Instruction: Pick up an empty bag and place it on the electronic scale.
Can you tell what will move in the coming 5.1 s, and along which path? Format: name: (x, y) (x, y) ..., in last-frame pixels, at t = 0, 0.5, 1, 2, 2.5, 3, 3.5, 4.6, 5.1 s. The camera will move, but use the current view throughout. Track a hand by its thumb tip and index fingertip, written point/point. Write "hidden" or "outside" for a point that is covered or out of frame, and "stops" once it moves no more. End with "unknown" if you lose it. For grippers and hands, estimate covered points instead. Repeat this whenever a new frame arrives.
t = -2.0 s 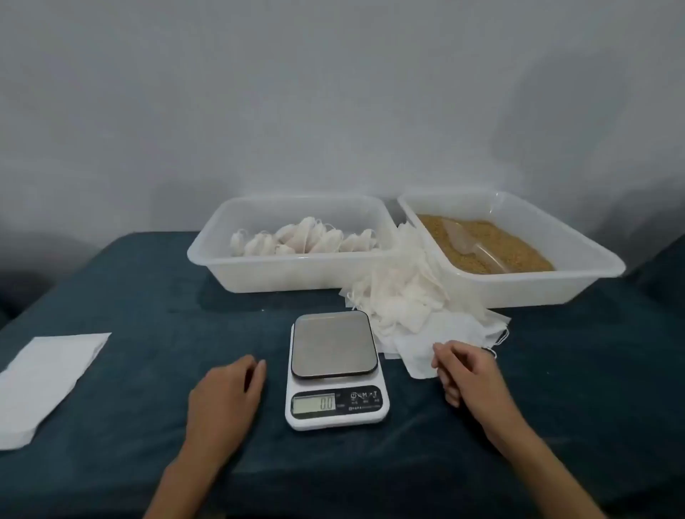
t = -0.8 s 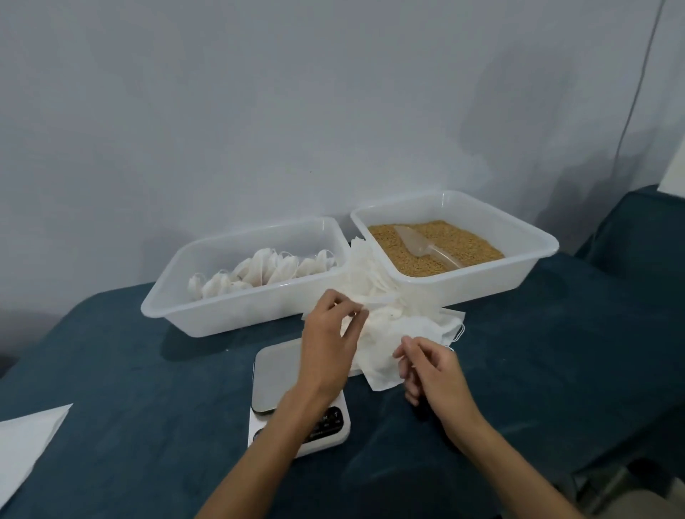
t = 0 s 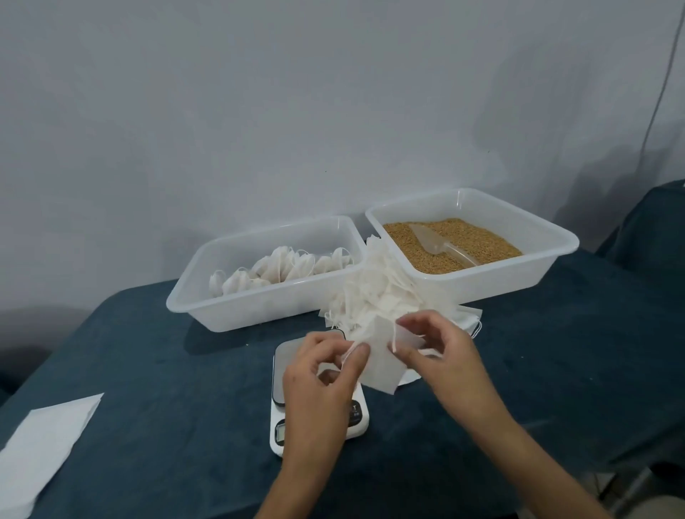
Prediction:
white drawstring filter bag: (380, 353) (370, 370) (374, 377) (349, 368) (349, 371) (351, 377) (352, 381) (351, 320) (323, 310)
left hand: (367, 345)/(365, 359) (380, 364)/(376, 378) (362, 366)/(365, 378) (353, 365)/(354, 355) (326, 355)/(345, 361) (317, 356)/(347, 365) (309, 358)/(337, 370) (368, 326)/(364, 301) (348, 306)/(337, 287)
right hand: (389, 341)/(394, 326) (373, 359)/(375, 362) (382, 355)/(394, 348) (376, 352)/(379, 355) (368, 362)/(378, 386) (369, 368)/(390, 395) (371, 364)/(410, 393) (382, 239)/(383, 262) (444, 255)/(451, 248)

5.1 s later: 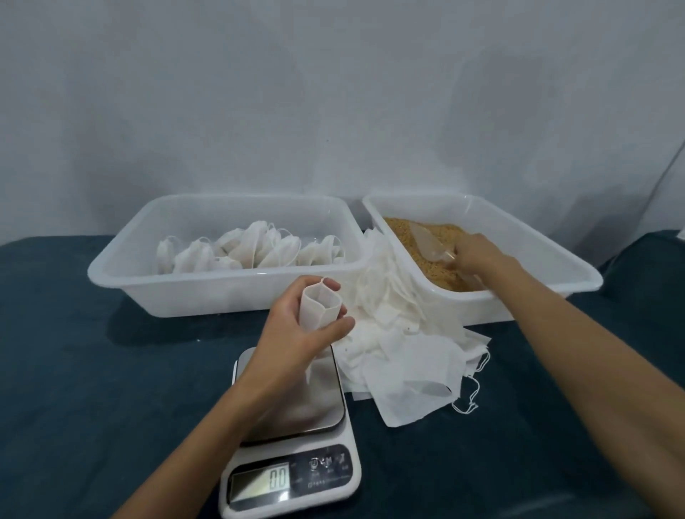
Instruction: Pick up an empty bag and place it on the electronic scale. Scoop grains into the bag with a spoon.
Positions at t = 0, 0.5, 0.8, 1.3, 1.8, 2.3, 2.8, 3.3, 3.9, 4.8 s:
white drawstring filter bag: (318, 319) (318, 318) (322, 319) (319, 318) (313, 320) (281, 333) (287, 339) (287, 343) (288, 341) (272, 351)
clear plastic scoop: (437, 247) (456, 253) (467, 265) (449, 265) (427, 234) (366, 275) (364, 272) (356, 280) (349, 280) (332, 258)
left hand: (354, 319)/(340, 291) (352, 320)/(338, 290) (355, 323)/(341, 293) (353, 324)/(338, 293) (349, 325)/(333, 293) (317, 331)/(306, 318) (323, 341)/(314, 309) (327, 343)/(316, 308) (328, 341)/(313, 305) (314, 327)/(295, 295)
right hand: (447, 266)/(457, 258) (482, 270)/(483, 260) (511, 259)/(497, 256) (482, 280)/(475, 267) (455, 253)/(448, 244) (413, 273)/(389, 258) (414, 257)/(379, 239) (409, 250)/(370, 237) (406, 248)/(365, 232) (398, 229)/(366, 212)

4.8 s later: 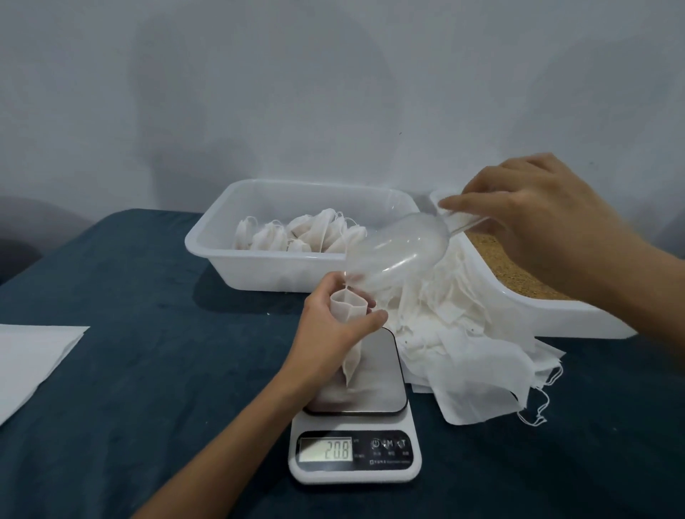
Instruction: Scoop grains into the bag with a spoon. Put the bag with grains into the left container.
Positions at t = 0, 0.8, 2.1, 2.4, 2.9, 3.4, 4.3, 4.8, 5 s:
white drawstring filter bag: (349, 330) (354, 327) (366, 318) (355, 296) (285, 216) (288, 224) stops
clear plastic scoop: (407, 248) (505, 265) stops
left hand: (386, 313)/(368, 281) (387, 318)/(373, 279) (392, 315)/(391, 303) (367, 276)/(368, 307) (276, 199)/(271, 206) (396, 280)/(387, 283) (374, 272)/(375, 287) (374, 279)/(379, 292) (365, 270)/(367, 292)
right hand: (482, 225)/(451, 204) (533, 279)/(539, 273) (410, 262)/(411, 258) (419, 249)/(413, 256) (439, 239)/(413, 247) (492, 224)/(463, 229) (382, 274)/(382, 280) (375, 283)/(372, 285) (392, 274)/(397, 265)

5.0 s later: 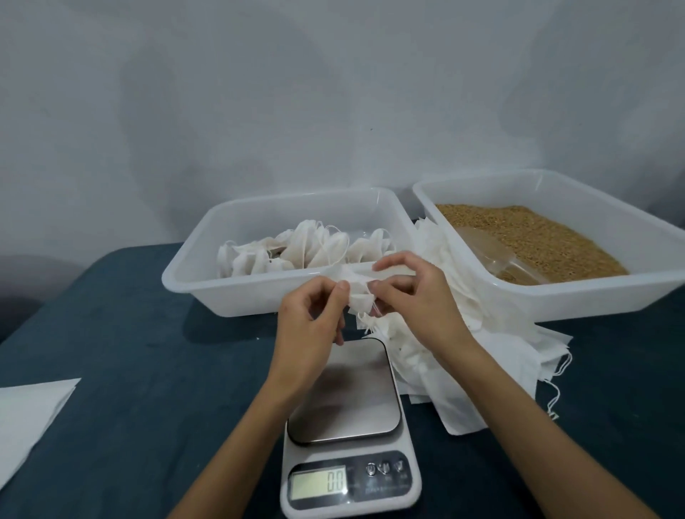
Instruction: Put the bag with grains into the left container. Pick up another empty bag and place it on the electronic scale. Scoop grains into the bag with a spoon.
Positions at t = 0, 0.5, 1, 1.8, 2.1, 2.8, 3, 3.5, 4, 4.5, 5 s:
white drawstring filter bag: (362, 289) (349, 281) (349, 281) (350, 291) (359, 319) (351, 338) (344, 335) stops
clear plastic scoop: (497, 255) (497, 255) (497, 255) (497, 255) (497, 255) (497, 255) (496, 253) (542, 230) (509, 247) (505, 249) (510, 231)
left hand: (341, 283)/(347, 306) (343, 283)/(344, 275) (323, 273)/(334, 294) (334, 276)/(320, 256) (363, 335)/(364, 293) (385, 346)/(370, 309) (381, 339)/(360, 301) (381, 337)/(361, 300) (383, 339)/(363, 301) stops
right hand: (371, 282)/(374, 272) (378, 269)/(357, 276) (379, 263)/(382, 271) (375, 263)/(380, 299) (365, 271)/(357, 324) (455, 226)/(465, 229) (510, 277)/(524, 258) (573, 243)/(577, 243) (547, 255)/(540, 246) (537, 257)/(543, 253) (543, 243)/(554, 247)

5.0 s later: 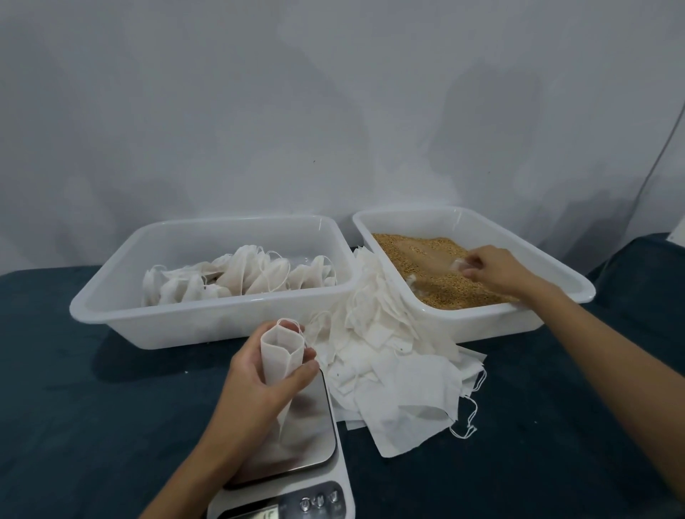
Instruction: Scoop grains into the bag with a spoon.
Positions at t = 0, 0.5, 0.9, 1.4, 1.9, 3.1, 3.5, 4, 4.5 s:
white drawstring filter bag: (281, 365) (275, 359) (264, 367) (270, 372) (270, 373) (266, 375) stops
clear plastic scoop: (436, 261) (350, 288) (329, 311) (334, 314) (324, 320) (320, 321) (318, 320) stops
left hand: (318, 365)/(304, 333) (312, 357)/(300, 331) (295, 362)/(291, 342) (306, 372)/(292, 345) (307, 371)/(291, 337) (310, 374)/(287, 336) (309, 375)/(288, 339) (309, 375)/(287, 337) (308, 375)/(283, 334)
right hand: (462, 272)/(471, 276) (391, 288)/(381, 276) (386, 297)/(364, 284) (395, 289)/(367, 277) (388, 287)/(361, 277) (385, 287)/(357, 275) stops

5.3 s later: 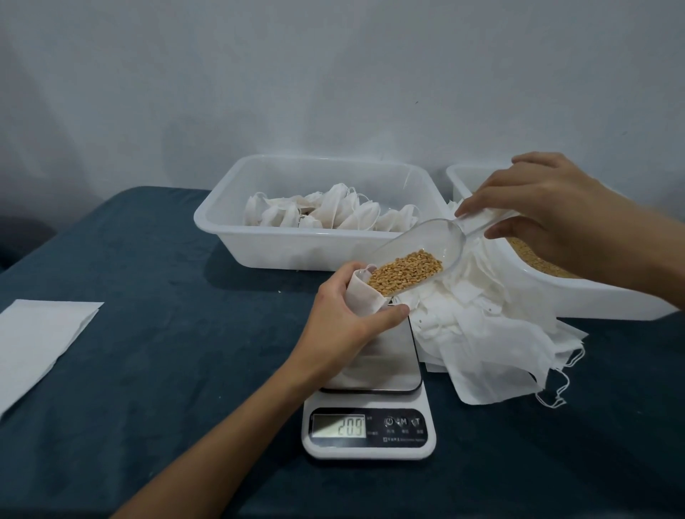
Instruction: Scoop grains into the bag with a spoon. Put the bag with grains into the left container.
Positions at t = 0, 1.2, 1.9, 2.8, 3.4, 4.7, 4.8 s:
clear plastic scoop: (423, 257) (422, 257) (422, 260) (511, 212) (546, 251) (547, 258) (547, 258)
left hand: (409, 307)/(384, 272) (405, 306)/(379, 268) (402, 306)/(380, 266) (408, 314)/(390, 274) (409, 305)/(401, 307) (381, 277)/(369, 249) (380, 274)/(365, 242)
right hand: (493, 233)/(466, 216) (490, 241)/(466, 222) (488, 250)/(464, 231) (557, 231)/(554, 215) (581, 265)/(588, 259) (379, 271)/(364, 266) (378, 271)/(370, 271)

